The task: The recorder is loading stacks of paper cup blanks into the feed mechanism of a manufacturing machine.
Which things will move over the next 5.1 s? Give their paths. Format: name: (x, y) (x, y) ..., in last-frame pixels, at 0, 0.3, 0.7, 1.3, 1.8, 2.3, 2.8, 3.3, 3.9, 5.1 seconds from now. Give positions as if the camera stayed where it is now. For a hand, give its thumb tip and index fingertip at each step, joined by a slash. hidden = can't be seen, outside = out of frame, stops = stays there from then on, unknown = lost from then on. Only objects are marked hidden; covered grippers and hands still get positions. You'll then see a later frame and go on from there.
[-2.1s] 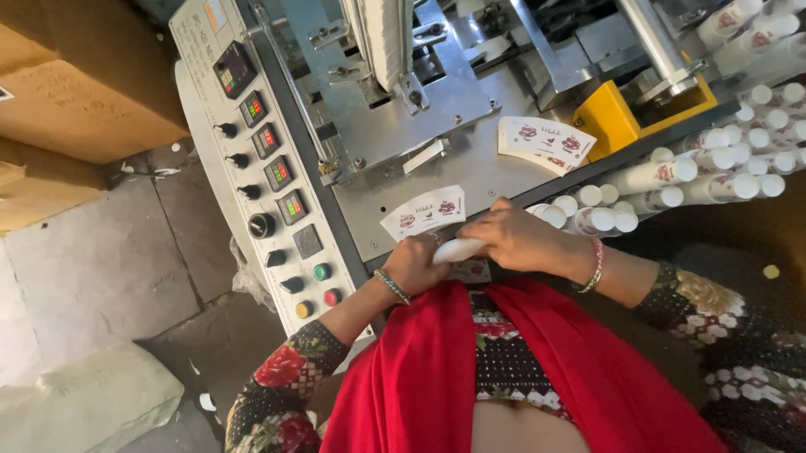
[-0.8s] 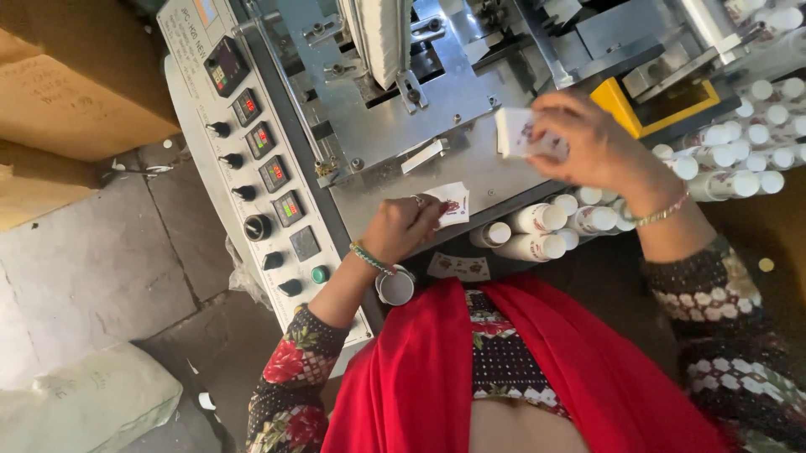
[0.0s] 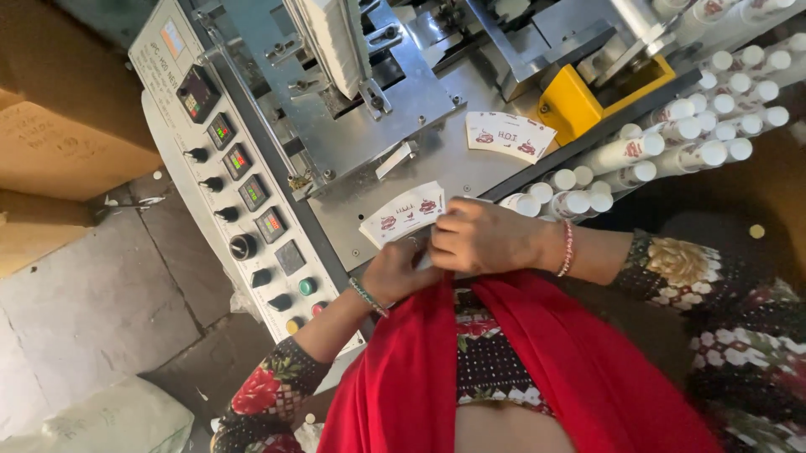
small bunch of paper cup blanks: (428, 255) (422, 251) (396, 228) (408, 209) (398, 208) (398, 208) (398, 208) (398, 208) hidden hidden
small bunch of paper cup blanks: (509, 136) (509, 136) (509, 136) (509, 136) (495, 130) (405, 199) (411, 249) (402, 256) (375, 237) hidden
left hand: (446, 277)/(439, 248) (434, 264)/(422, 245) (413, 247)/(404, 227) (415, 244)/(387, 206) (408, 244)/(382, 200) (443, 224)/(449, 219) (449, 261)/(446, 237) (439, 268)/(432, 244) (417, 232)/(406, 213) (395, 224)/(390, 199)
right hand: (452, 262)/(447, 254) (411, 248)/(434, 229) (398, 234)/(415, 214) (487, 155)/(493, 139) (510, 155)/(519, 137) (466, 223)/(475, 210) (470, 241)/(464, 230) (440, 253)/(425, 240) (393, 198)/(420, 202) (416, 226)/(402, 186)

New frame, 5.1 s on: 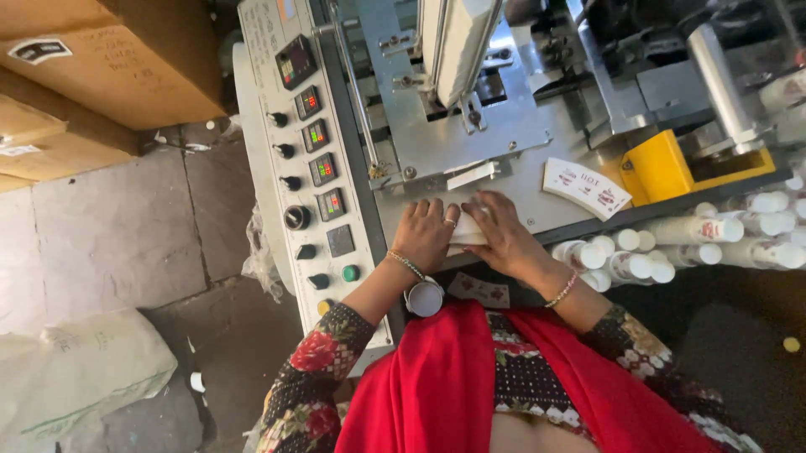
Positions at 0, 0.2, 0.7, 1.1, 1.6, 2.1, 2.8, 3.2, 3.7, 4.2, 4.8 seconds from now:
thick stack of printed paper cup blanks: (465, 226) (470, 220) (458, 246) (467, 196) (445, 150) hidden hidden hidden hidden hidden hidden
small bunch of paper cup blanks: (586, 187) (586, 187) (586, 187) (586, 187) (586, 187) (586, 187) (578, 192) (592, 173) (511, 269) (502, 275) (498, 255)
left hand: (448, 236)/(451, 211) (451, 240)/(451, 205) (440, 244)/(442, 222) (501, 164)/(486, 83) (419, 144)/(391, 95) (414, 161)/(415, 159) (471, 54)/(459, 50) (501, 194)/(488, 198) (499, 285)/(497, 270) (498, 292)/(491, 261) (493, 254)/(488, 249)
right hand: (470, 244)/(472, 203) (477, 239)/(473, 195) (467, 264)/(461, 209) (474, 200)/(464, 189) (478, 181)/(482, 159) outside (574, 199)/(580, 182) (590, 199)/(600, 183) (528, 281)/(534, 270) (529, 292)/(503, 258) (518, 250)/(507, 227)

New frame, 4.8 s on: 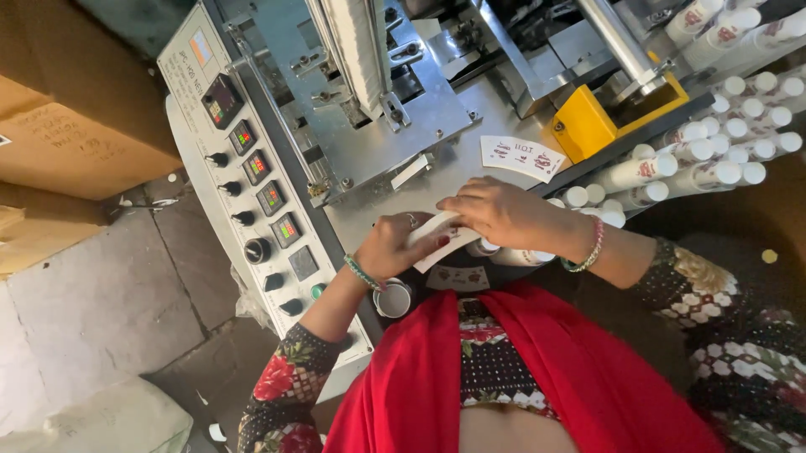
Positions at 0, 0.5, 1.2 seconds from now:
small bunch of paper cup blanks: (442, 237) (421, 222) (411, 227)
small bunch of paper cup blanks: (521, 156) (511, 152) (448, 282)
left hand: (440, 236)/(437, 233) (401, 210)/(396, 211) (453, 295)/(443, 282)
right hand: (460, 226)/(444, 208) (507, 176)/(518, 162) (472, 272)/(470, 266)

